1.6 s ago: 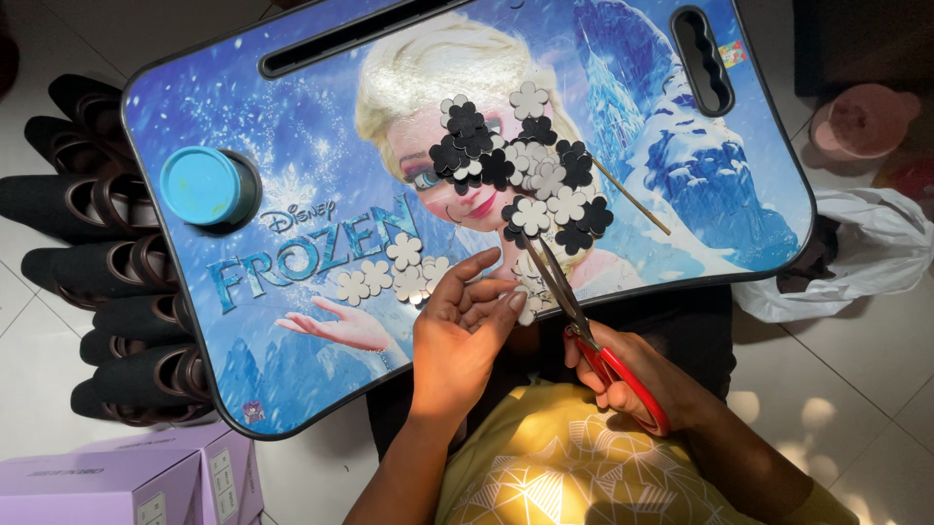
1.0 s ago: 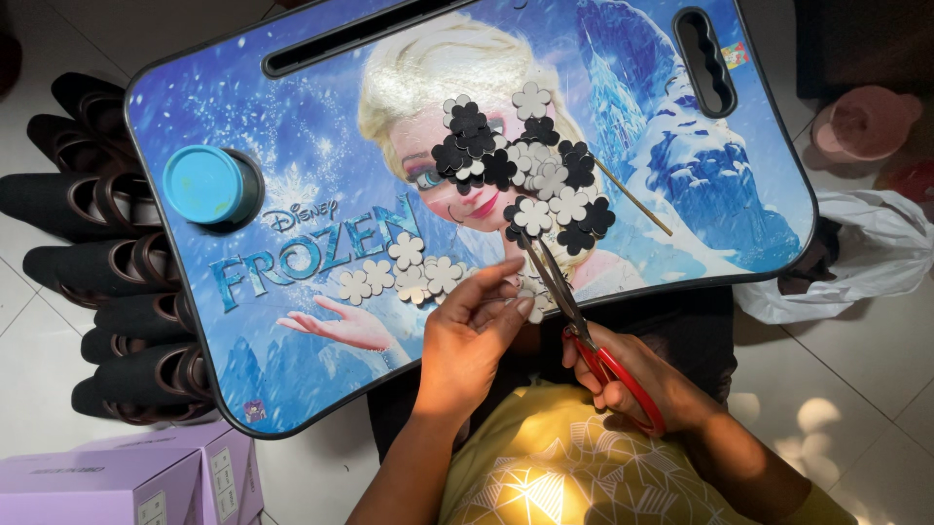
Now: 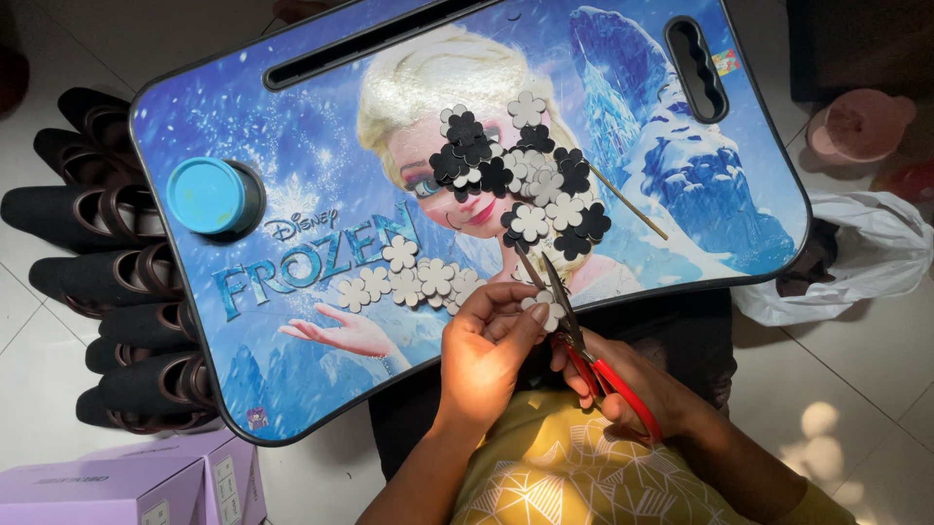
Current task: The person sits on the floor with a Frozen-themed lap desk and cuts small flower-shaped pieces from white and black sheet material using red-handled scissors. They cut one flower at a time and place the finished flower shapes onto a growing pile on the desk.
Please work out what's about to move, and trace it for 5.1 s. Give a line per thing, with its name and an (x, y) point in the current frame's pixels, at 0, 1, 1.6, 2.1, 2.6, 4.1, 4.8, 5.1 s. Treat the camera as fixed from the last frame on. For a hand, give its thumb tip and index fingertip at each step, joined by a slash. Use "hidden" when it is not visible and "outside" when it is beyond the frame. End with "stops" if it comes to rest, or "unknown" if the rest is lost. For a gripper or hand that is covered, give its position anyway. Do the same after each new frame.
white flower cutout: (544, 311) (544, 315) (537, 318) (531, 317) (530, 317) (524, 310) (515, 306) (513, 307)
left hand: (540, 312)/(534, 292) (546, 320)/(535, 300) (540, 322)/(530, 300) (533, 318)/(515, 286) (534, 315)/(509, 279) (521, 315)/(485, 260) (514, 311)/(477, 257) (512, 305)/(495, 266)
right hand: (623, 408)/(558, 364) (619, 409)/(570, 373) (621, 408)/(588, 380) (625, 413)/(595, 384) (615, 415)/(559, 370) (623, 412)/(590, 387) (626, 420)/(592, 390) (623, 423)/(578, 390)

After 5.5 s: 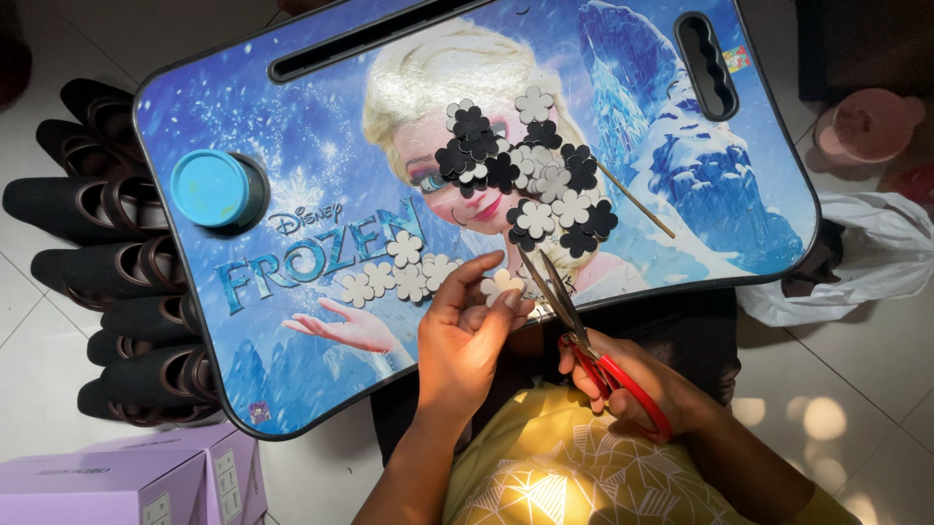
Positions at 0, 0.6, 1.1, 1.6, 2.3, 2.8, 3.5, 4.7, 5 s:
white flower cutout: (502, 289) (535, 313) (541, 319) (540, 317) (525, 319) (531, 308) (544, 312) stops
left hand: (509, 301)/(500, 263) (534, 307)/(535, 300) (542, 310)/(544, 306) (540, 312)/(542, 305) (529, 317)/(528, 315) (525, 306)/(526, 295) (539, 311)/(532, 295) (549, 314)/(537, 299) (546, 317)/(537, 298)
right hand: (623, 402)/(564, 365) (618, 411)/(559, 363) (613, 411)/(568, 367) (614, 407)/(577, 371) (620, 412)/(585, 377) (613, 405)/(568, 374) (609, 403)/(557, 365) (611, 408)/(566, 368) (614, 406)/(568, 372)

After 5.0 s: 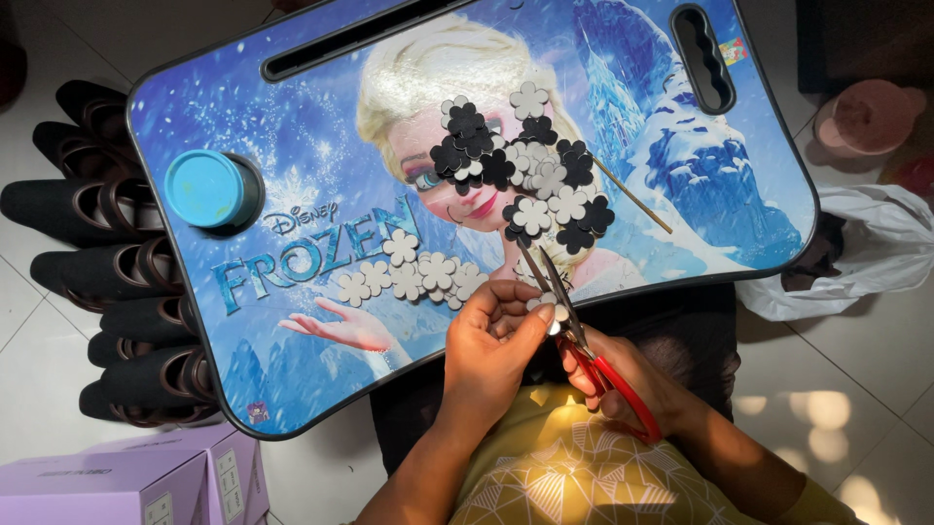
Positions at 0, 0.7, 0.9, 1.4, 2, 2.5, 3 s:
white flower cutout: (547, 312) (540, 312) (535, 311) (521, 305) (531, 306) stops
left hand: (544, 314)/(535, 295) (533, 311)/(527, 291) (529, 311)/(523, 293) (519, 303)/(507, 285) (532, 306)/(520, 287) (536, 310)/(527, 292) (529, 312)/(529, 293)
right hand: (613, 402)/(568, 368) (620, 405)/(588, 377) (620, 407)/(591, 378) (619, 410)/(593, 384) (615, 406)/(567, 370) (610, 406)/(563, 365) (623, 407)/(576, 374)

